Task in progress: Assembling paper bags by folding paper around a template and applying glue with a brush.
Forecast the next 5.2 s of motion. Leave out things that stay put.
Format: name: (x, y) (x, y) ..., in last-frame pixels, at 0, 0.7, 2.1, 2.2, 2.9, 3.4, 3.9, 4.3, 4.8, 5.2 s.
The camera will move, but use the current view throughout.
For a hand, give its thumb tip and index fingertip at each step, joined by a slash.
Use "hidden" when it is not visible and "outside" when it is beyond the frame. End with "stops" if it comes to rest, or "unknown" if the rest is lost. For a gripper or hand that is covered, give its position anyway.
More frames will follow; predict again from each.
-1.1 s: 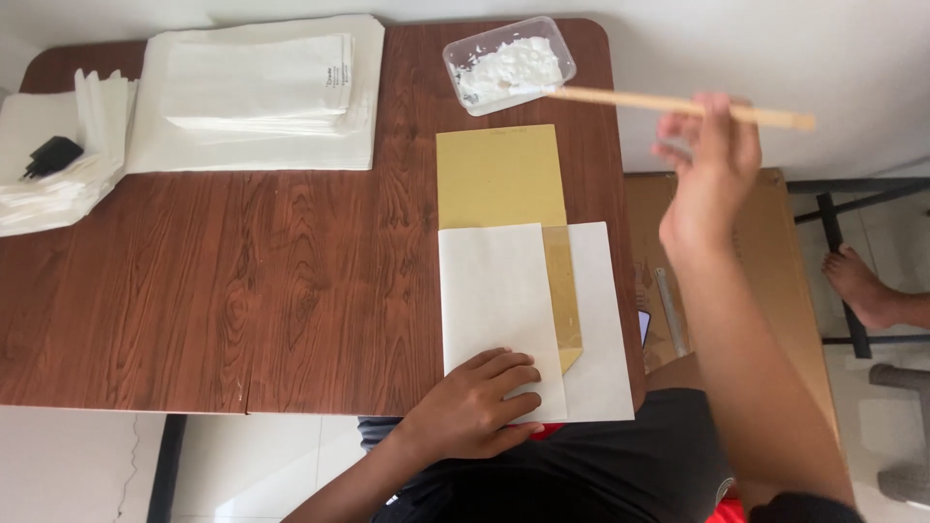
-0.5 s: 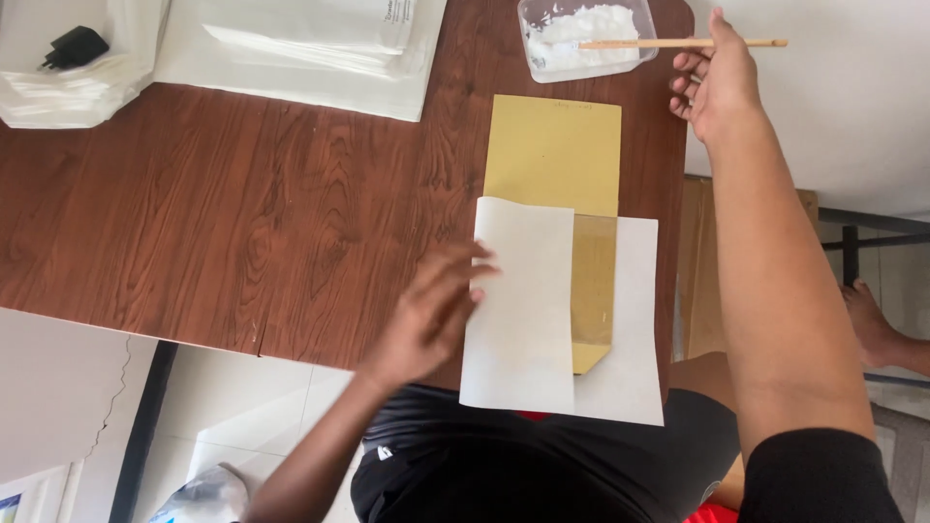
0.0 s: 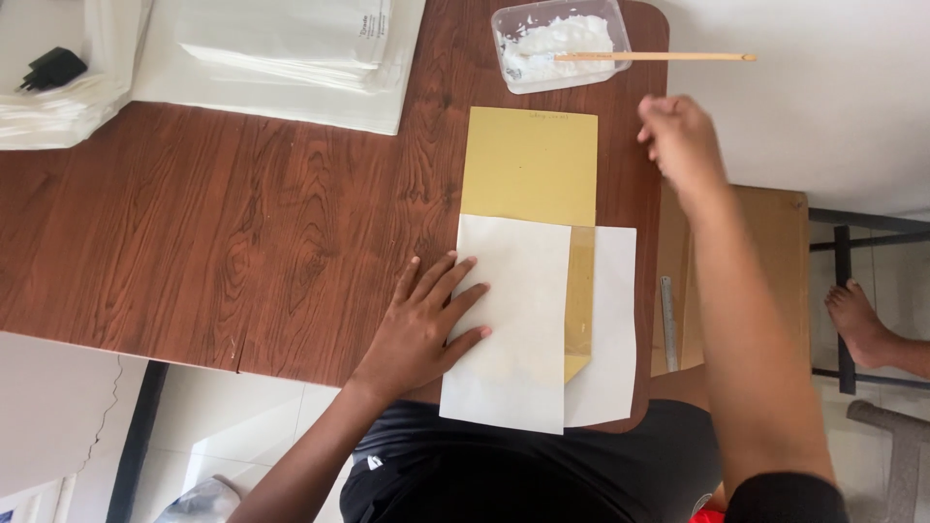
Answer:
yellow cardboard template: (526, 238) (524, 267) (540, 261) (538, 262) (543, 263) (534, 268) (516, 266) stops
folded white paper sheet: (539, 324) (532, 357) (534, 365) (532, 365) (534, 366) (528, 370) (512, 368) (513, 373) (521, 381) (523, 382)
left hand: (486, 328)/(483, 289) (474, 336)/(480, 317) (469, 278)/(462, 304) (467, 278)/(460, 306) (466, 275)/(439, 317) (456, 272)/(441, 306) (430, 274)/(436, 294) (423, 282)/(434, 302) (486, 293)/(473, 299) (495, 298)/(479, 296)
right hand: (641, 104)/(637, 117) (540, 138)/(585, 138) (593, 71)/(649, 122) (591, 72)/(645, 123) (597, 73)/(650, 122) (591, 88)/(633, 129) (587, 282)/(615, 263) (551, 321)/(580, 288) (563, 309)/(572, 288) (563, 307)/(574, 279)

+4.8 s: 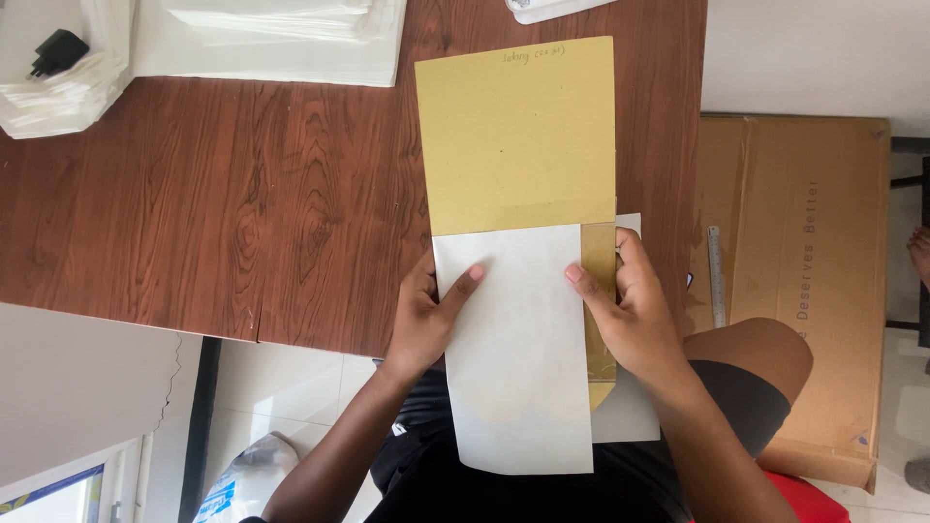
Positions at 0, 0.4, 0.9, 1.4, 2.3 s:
yellow cardboard template: (523, 232) (526, 227) (528, 226) (525, 217) (537, 210)
folded white paper sheet: (532, 347) (533, 347) (536, 344) (536, 330) (549, 322)
right hand: (571, 269)/(582, 245) (571, 268)/(583, 236) (576, 265)/(585, 240) (568, 240)/(609, 230) (588, 218)/(602, 205)

